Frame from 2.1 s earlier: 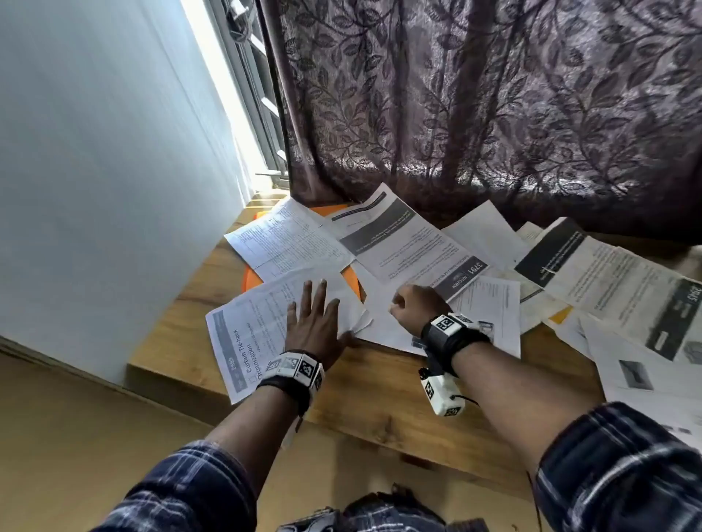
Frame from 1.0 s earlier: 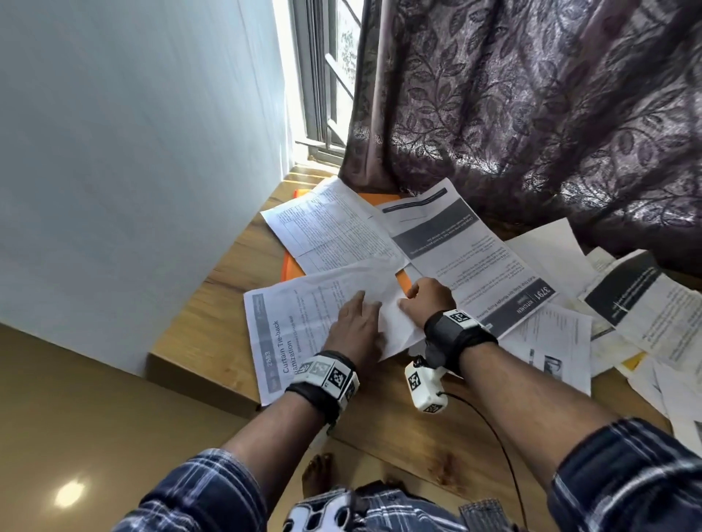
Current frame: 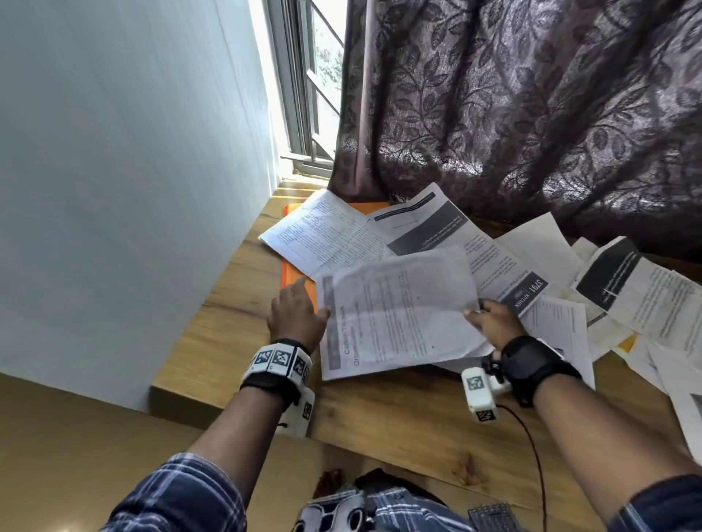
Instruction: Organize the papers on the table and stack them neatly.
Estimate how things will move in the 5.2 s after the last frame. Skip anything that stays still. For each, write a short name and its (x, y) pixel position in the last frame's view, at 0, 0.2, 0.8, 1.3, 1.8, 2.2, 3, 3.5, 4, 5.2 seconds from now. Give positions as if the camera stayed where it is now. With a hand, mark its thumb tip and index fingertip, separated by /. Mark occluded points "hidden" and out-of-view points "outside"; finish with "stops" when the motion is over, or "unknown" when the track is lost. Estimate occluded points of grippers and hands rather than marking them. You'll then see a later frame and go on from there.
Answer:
Curtain Tie-back Organization sheet: (400, 313) (410, 310) (414, 299) (429, 292) (441, 310) (431, 316) (475, 321) (458, 304) (422, 304) (413, 308)
creased sheet with dense text: (325, 236) (325, 236) (325, 236) (325, 236) (325, 236) (325, 236) (330, 246) (330, 281) (315, 301) (311, 288)
left hand: (327, 307)/(301, 278) (333, 293)/(309, 267) (358, 272)/(364, 271) (350, 257)/(350, 254) (387, 284)/(391, 281) (379, 284)/(387, 281) (382, 308)/(372, 280) (354, 342)/(345, 332) (298, 289)/(259, 296) (277, 252)/(276, 277)
right hand: (461, 313)/(459, 309) (474, 321)/(470, 315) (463, 274)/(474, 244) (465, 264)/(464, 265) (480, 296)/(478, 295) (473, 315)/(471, 308) (513, 318)/(513, 315) (496, 297)/(496, 297) (454, 289)/(450, 287) (443, 286)/(442, 286)

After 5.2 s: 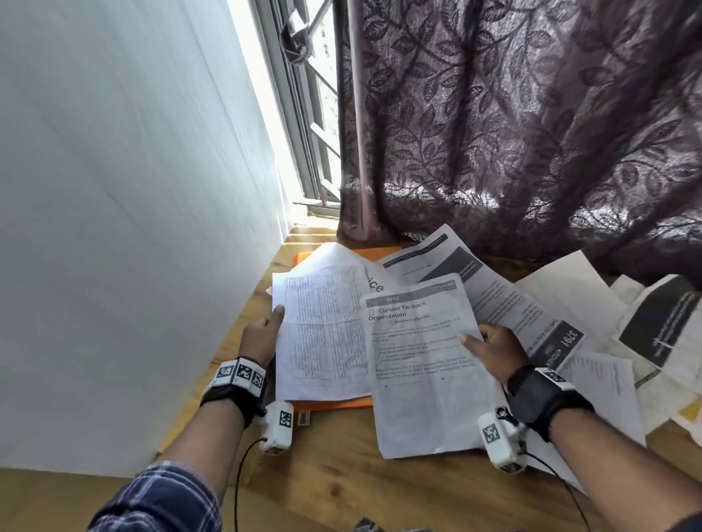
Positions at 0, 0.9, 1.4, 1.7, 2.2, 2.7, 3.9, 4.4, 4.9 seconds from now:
Curtain Tie-back Organization sheet: (428, 362) (419, 352) (464, 330) hidden hidden hidden hidden hidden hidden
creased sheet with dense text: (324, 335) (322, 329) (396, 348) (405, 361) (405, 317) (408, 295) (430, 349) (483, 366) (442, 364)
Device Charging Station sheet: (342, 261) (342, 261) (342, 261) (342, 261) (342, 261) (342, 261) (342, 261) (308, 299) (292, 369)
left hand: (282, 307)/(282, 332) (284, 291)/(292, 292) (351, 339)/(352, 339) (362, 349)/(358, 349) (351, 308)/(358, 300) (359, 306)/(358, 286) (382, 330)/(379, 348) (379, 363)/(382, 332) (334, 400)/(335, 394)
right hand: (460, 338)/(458, 338) (448, 328)/(446, 329) (456, 327)/(450, 330) (434, 343)/(435, 335) (447, 315)/(442, 305) (441, 316)/(445, 301) (483, 353)/(485, 349) (530, 375)/(534, 366) (482, 358)/(482, 353)

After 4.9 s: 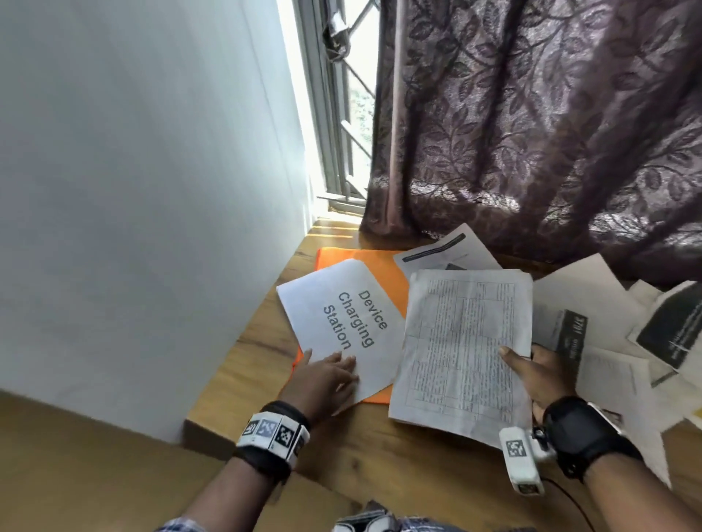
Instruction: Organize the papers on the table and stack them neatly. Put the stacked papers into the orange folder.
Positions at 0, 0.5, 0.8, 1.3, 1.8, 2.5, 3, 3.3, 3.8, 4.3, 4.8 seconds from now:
creased sheet with dense text: (464, 351) (442, 357) (435, 353) (438, 341) (458, 280) hidden hidden hidden hidden hidden hidden
Device Charging Station sheet: (343, 327) (342, 333) (353, 328) (337, 287) (423, 319) (409, 246) (397, 250) (392, 267) (355, 305) (334, 326) (336, 330)
3791 Kitchen sheet with dark bands: (554, 327) (554, 327) (554, 327) (554, 327) (554, 327) (554, 327) (554, 327) (554, 327) (554, 327) (491, 322) (471, 324)
left hand: (356, 381)/(356, 377) (327, 339)/(287, 337) (312, 335)/(299, 328) (276, 301)/(278, 297) (348, 329)/(346, 322) (349, 283)/(336, 266) (359, 291)/(356, 279) (362, 293)/(366, 278) (336, 314)/(338, 305) (322, 332)/(321, 331) (326, 336)/(325, 331)
right hand: (501, 350)/(500, 346) (475, 345)/(475, 345) (467, 338)/(465, 337) (472, 324)/(467, 324) (454, 309)/(446, 310) (423, 274)/(428, 260) (431, 286)/(425, 289) (430, 302)/(428, 295) (452, 312)/(451, 315) (413, 339)/(437, 295) (413, 330)/(403, 317)

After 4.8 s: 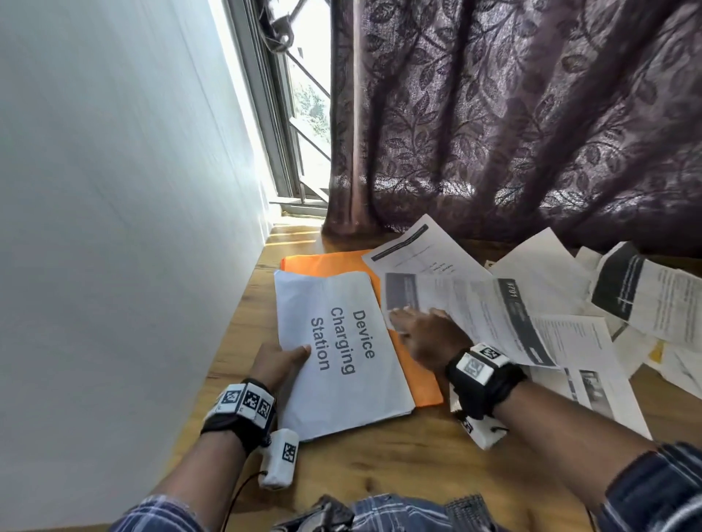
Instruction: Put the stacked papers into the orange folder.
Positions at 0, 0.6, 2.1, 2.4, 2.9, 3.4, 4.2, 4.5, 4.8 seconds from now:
Device Charging Station sheet: (338, 349) (319, 350) (310, 329) hidden hidden hidden hidden hidden hidden
3791 Kitchen sheet with dark bands: (466, 315) (412, 345) (388, 334) (369, 335) (346, 280) (349, 292) (534, 344) (637, 397) (655, 405)
left hand: (310, 352)/(307, 346) (313, 344)/(306, 345) (319, 336)/(321, 330) (336, 339)/(338, 327) (317, 304)/(323, 293) (328, 321)/(328, 312) (512, 325)/(518, 322) (541, 336)/(520, 307) (541, 356)/(523, 307)
right hand: (402, 330)/(389, 318) (475, 333)/(485, 329) (421, 314)/(419, 303) (397, 301)/(412, 285) (395, 279)/(395, 267) (392, 311)/(389, 298) (603, 355)/(603, 338) outside outside

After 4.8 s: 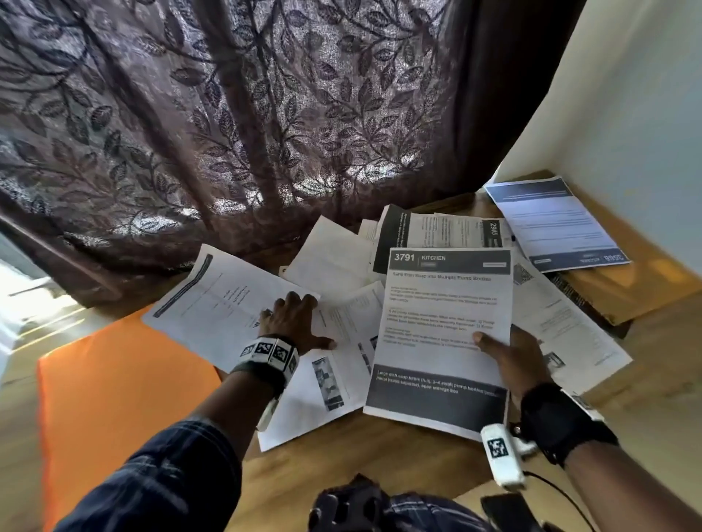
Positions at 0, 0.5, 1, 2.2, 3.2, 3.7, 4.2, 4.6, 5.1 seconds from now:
sheet with two photos and QR code: (327, 367) (333, 361) (327, 325) (370, 306) (370, 264) (353, 275) (360, 331) (354, 356) (357, 363)
left hand: (335, 345)/(314, 302) (336, 344)/(314, 302) (287, 301)/(287, 293) (312, 304)/(314, 300) (310, 289)/(309, 273) (315, 310)/(316, 306) (258, 371)/(254, 346) (264, 392)/(256, 338) (262, 380)/(261, 354)
right hand: (477, 337)/(476, 322) (481, 334)/(480, 324) (478, 330)/(477, 314) (406, 275)/(396, 270) (386, 281)/(390, 261) (386, 288)/(386, 272) (400, 338)/(399, 327) (396, 361)/(397, 355) (402, 370)/(400, 365)

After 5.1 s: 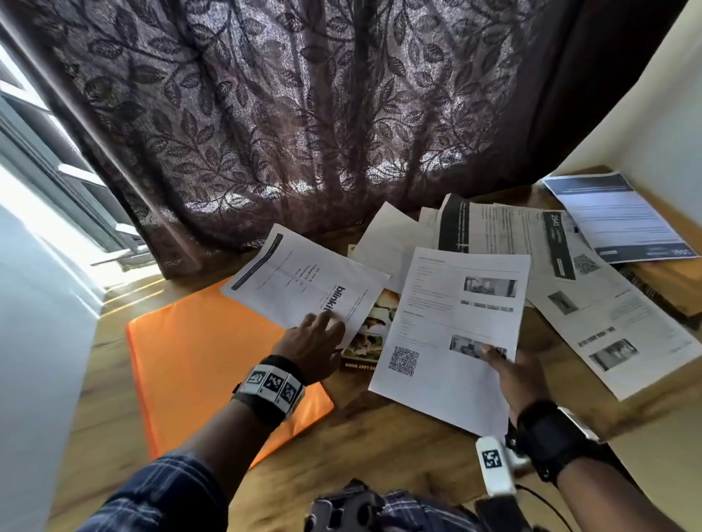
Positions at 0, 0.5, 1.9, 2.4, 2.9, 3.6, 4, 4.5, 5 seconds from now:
sheet with two photos and QR code: (455, 335) (453, 336) (471, 313) (487, 281) (424, 300) (420, 273) (437, 266) (456, 272) (486, 298)
blinkit sheet with black stripe: (307, 285) (314, 288) (363, 353) (344, 326) (346, 313) hidden hidden hidden hidden
left hand: (341, 353)/(338, 328) (355, 339)/(349, 336) (349, 306)/(339, 287) (305, 304)/(297, 297) (344, 294)/(343, 286) (382, 278)/(373, 259) (405, 286)/(393, 262) (448, 313)/(429, 296) (456, 304)/(448, 295)
right hand: (482, 348)/(479, 344) (482, 347)/(481, 341) (493, 323)/(490, 315) (515, 293)/(512, 286) (455, 300)/(450, 289) (463, 269)/(450, 260) (468, 271)/(467, 256) (489, 298)/(491, 279) (517, 305)/(515, 294)

